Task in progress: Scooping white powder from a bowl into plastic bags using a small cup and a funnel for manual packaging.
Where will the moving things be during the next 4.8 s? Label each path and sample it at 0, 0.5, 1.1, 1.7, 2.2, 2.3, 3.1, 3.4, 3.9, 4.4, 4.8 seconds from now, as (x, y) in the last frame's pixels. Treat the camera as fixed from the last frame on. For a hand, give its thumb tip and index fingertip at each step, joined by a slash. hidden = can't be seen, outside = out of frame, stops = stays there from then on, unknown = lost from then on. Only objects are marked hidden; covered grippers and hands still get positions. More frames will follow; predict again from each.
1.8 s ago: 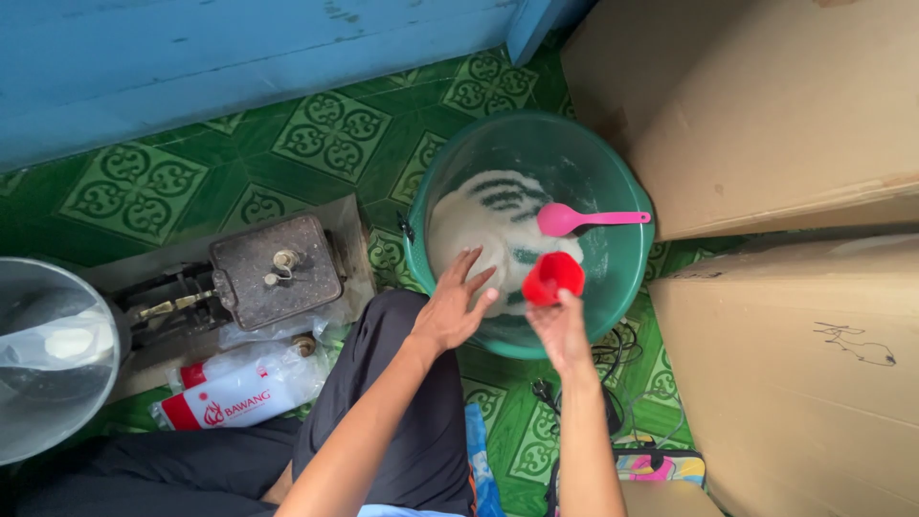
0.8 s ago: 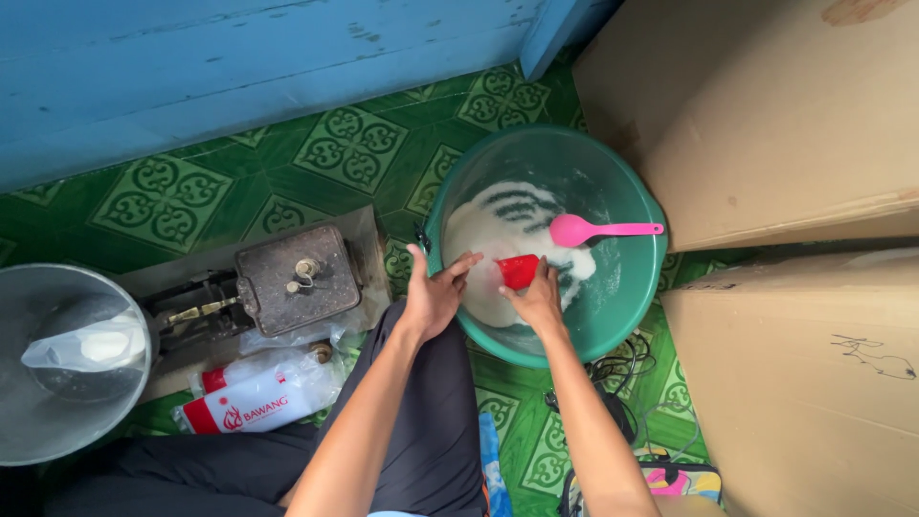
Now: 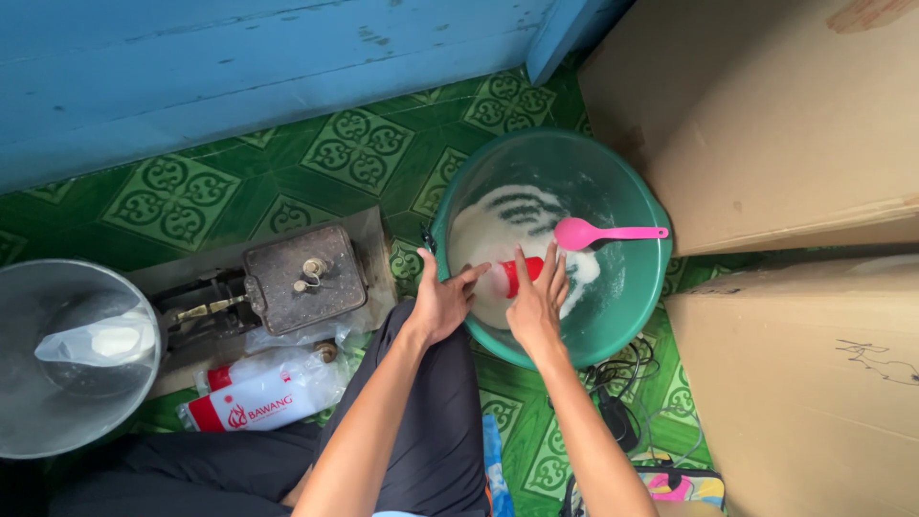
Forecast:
left hand: (413, 246)/(490, 261) (413, 249)/(491, 260) (416, 277)/(496, 267) (416, 275)/(501, 266) (418, 273)/(503, 264) (418, 269)/(508, 260) (430, 269)/(501, 260) (448, 266)/(512, 264) (464, 259)/(522, 263) (464, 258)/(521, 259) (460, 253)/(516, 254)
right hand: (524, 300)/(512, 252) (517, 302)/(507, 257) (524, 308)/(500, 268) (527, 321)/(508, 265) (536, 323)/(533, 262) (525, 315)/(500, 274) (545, 300)/(547, 256) (498, 343)/(495, 284) (498, 356)/(498, 287) (482, 370)/(478, 305) (507, 342)/(513, 277)

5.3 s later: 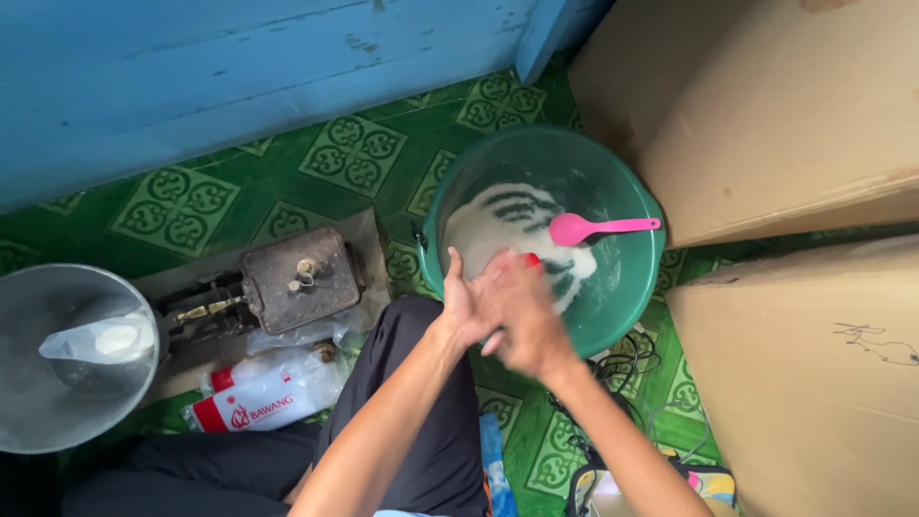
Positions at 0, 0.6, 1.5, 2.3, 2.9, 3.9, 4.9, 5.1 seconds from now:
left hand: (447, 247)/(506, 246) (541, 305)/(542, 262) (512, 323)/(538, 274) (437, 247)/(509, 251) (421, 246)/(504, 242) (529, 288)/(522, 238) (565, 343)/(578, 291) (583, 310)/(582, 252)
right hand: (492, 328)/(494, 272) (565, 280)/(515, 267) (545, 277)/(544, 254) (547, 264)/(550, 249) (554, 247)/(574, 224) (667, 291)/(595, 234) (702, 256)/(651, 190) (625, 264)/(586, 215)

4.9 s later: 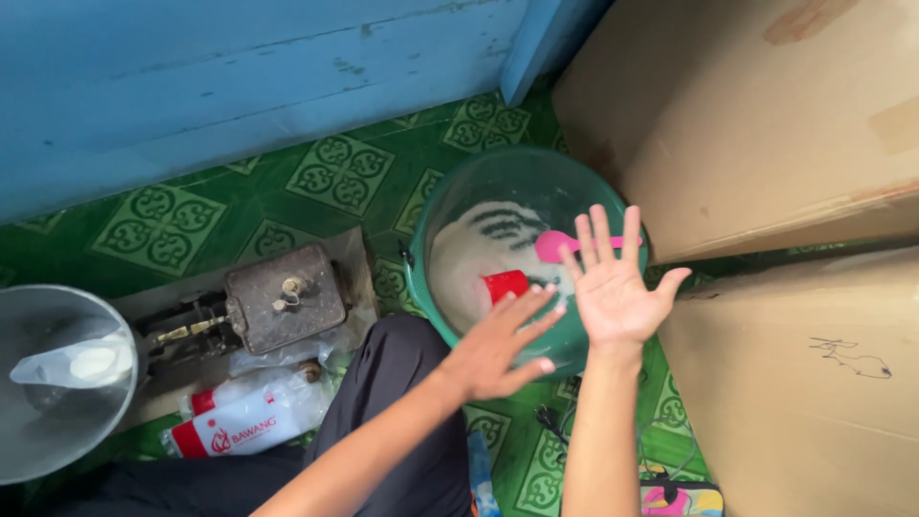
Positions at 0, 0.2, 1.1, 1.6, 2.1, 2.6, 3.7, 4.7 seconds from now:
small red plastic cup: (505, 287) (505, 287) (505, 287) (505, 287) (505, 287) (496, 285) (520, 276) outside
left hand: (553, 363)/(565, 311) (570, 331)/(568, 273) (523, 232)/(532, 248) (597, 332)/(613, 265) (490, 284)/(476, 279) (468, 327)/(483, 286) (459, 340)/(463, 323) (180, 514)/(195, 494)
right hand: (683, 276)/(633, 212) (610, 284)/(572, 236) (587, 302)/(618, 251) (639, 257)/(589, 215) (558, 272)/(554, 267) (485, 308)/(527, 277) (540, 278)/(547, 276) (445, 291)/(439, 282)

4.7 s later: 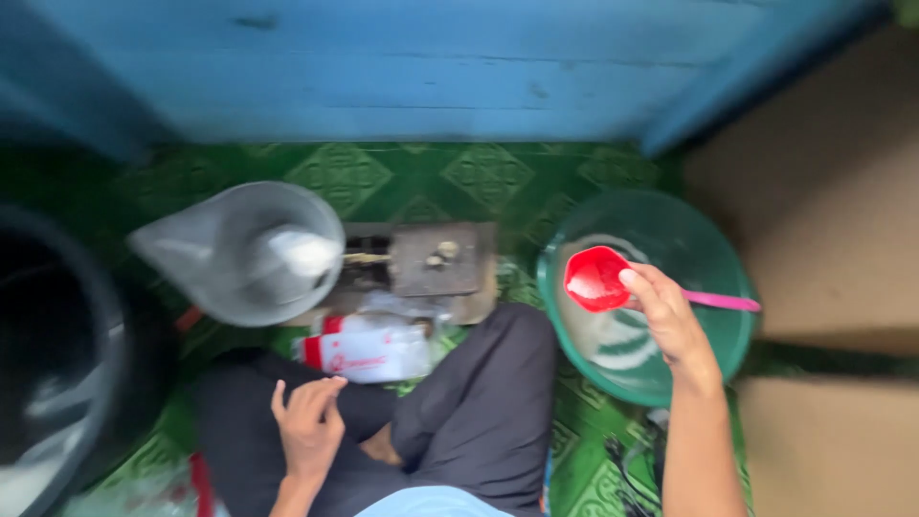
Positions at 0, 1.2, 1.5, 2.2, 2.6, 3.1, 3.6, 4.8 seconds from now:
small red plastic cup: (599, 279) (162, 236) (164, 231) (130, 230) (82, 243) (67, 247) (56, 249) (40, 260)
left hand: (326, 395)/(345, 383) (276, 300)/(275, 289) (299, 235)/(294, 214) (311, 221)/(312, 194) (296, 223)/(289, 189) (217, 252)/(251, 235) (214, 253)/(260, 236) (206, 254)/(262, 242)
right hand: (625, 273)/(609, 269) (314, 228)/(363, 193) (317, 225)/(368, 191) (307, 236)/(355, 187) (288, 244)/(341, 190) (285, 253)/(322, 187) (281, 256)/(315, 185) (276, 259)/(302, 186)

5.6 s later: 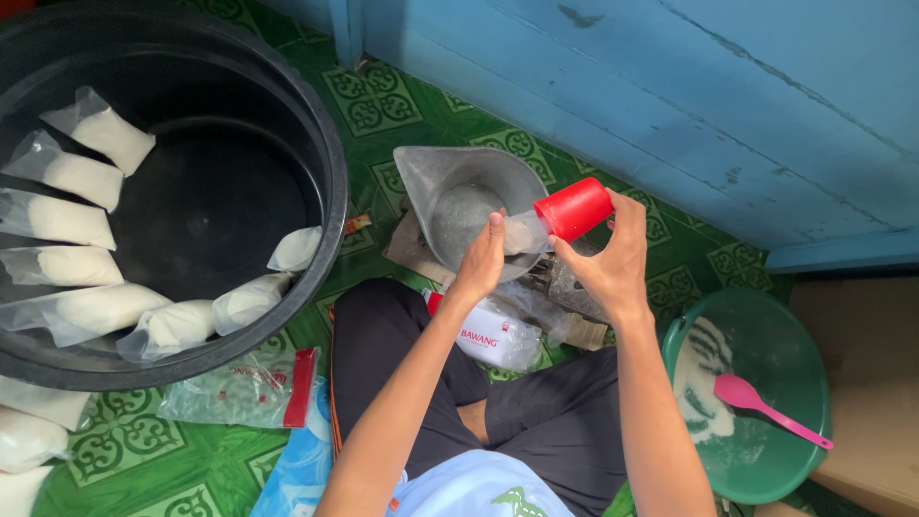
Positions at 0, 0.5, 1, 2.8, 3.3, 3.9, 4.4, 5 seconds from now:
small red plastic cup: (573, 210) (572, 210) (574, 213) (722, 382) (691, 366) stops
right hand: (548, 243)/(605, 191) (545, 246)/(603, 192) (547, 244)/(606, 196) (709, 385)/(747, 390) (719, 380)/(741, 381) (742, 398)/(756, 400) (666, 296)/(666, 281) (548, 234)/(547, 237)

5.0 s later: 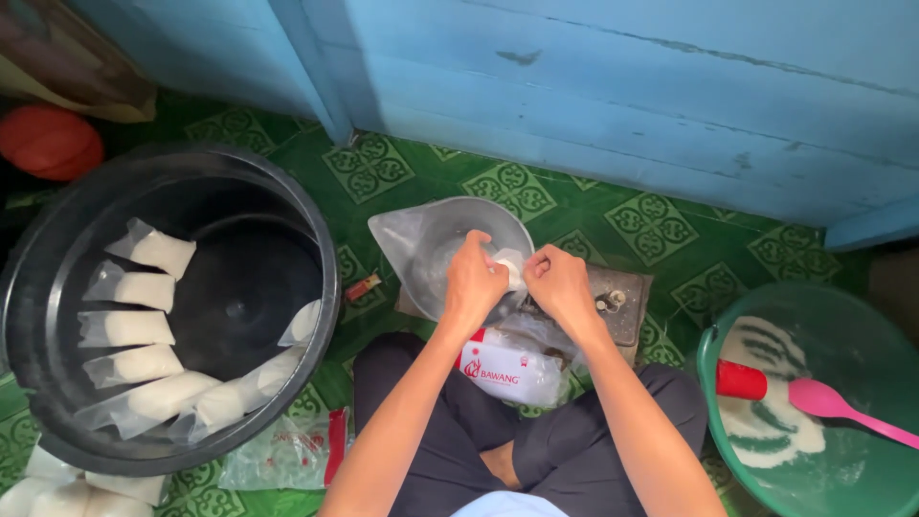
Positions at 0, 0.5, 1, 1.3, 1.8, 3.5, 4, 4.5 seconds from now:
small red plastic cup: (741, 381) (741, 381) (741, 381) (741, 381) (741, 381) (750, 379) (785, 397) (831, 397)
clear plastic bag of white powder: (508, 267) (482, 267) (510, 267) (502, 265) (506, 269) (487, 261) stops
left hand: (495, 266)/(487, 243) (460, 255)/(453, 229) (501, 271)/(489, 236) (501, 274)/(489, 235) (496, 281)/(482, 236) unknown
right hand: (528, 273)/(529, 275) (497, 258)/(503, 251) (520, 265)/(526, 245) (514, 261)/(514, 250) (521, 248)/(522, 249) (740, 382)/(762, 386) (797, 408)/(801, 407) (857, 412)/(834, 400)

